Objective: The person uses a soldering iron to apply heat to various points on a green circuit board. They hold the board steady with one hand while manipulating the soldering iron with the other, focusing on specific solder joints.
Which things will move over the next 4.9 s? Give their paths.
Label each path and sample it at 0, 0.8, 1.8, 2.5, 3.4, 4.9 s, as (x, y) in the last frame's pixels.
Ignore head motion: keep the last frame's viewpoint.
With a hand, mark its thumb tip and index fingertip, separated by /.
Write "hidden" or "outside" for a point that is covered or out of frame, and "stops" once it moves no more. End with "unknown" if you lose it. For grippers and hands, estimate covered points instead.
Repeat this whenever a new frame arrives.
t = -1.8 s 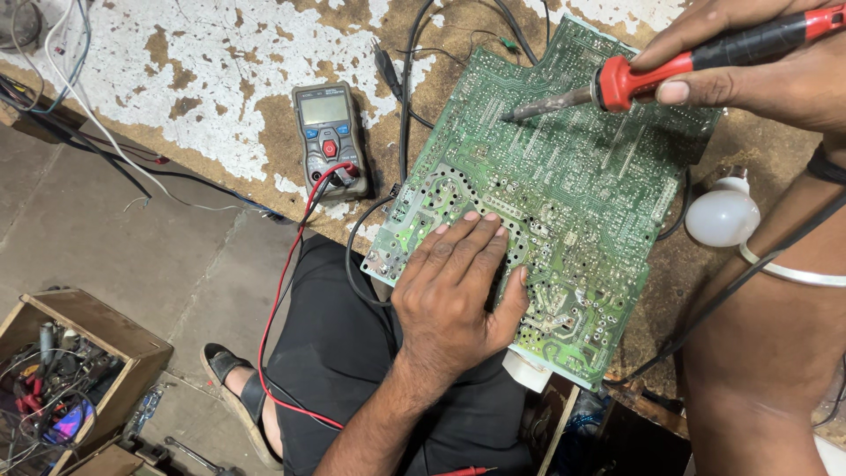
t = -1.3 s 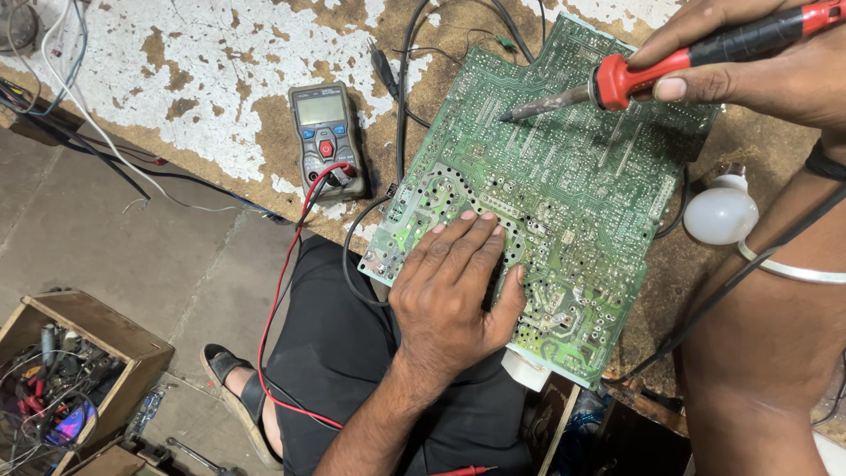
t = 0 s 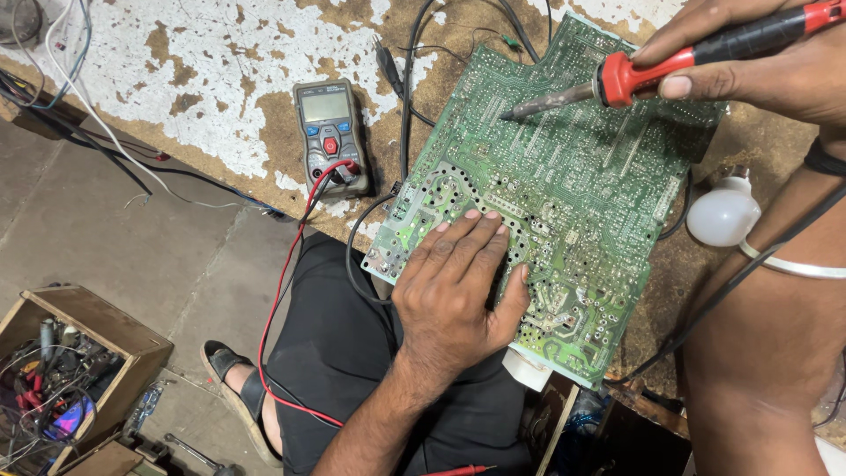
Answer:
red and black soldering iron: (666, 66) (672, 65) (680, 88) (663, 107) (671, 108) (676, 109)
right hand: (668, 83)/(651, 57) (670, 81)/(655, 56) (676, 105)/(658, 75) (666, 126)/(638, 94) (674, 125)/(647, 98) (680, 125)/(656, 102)

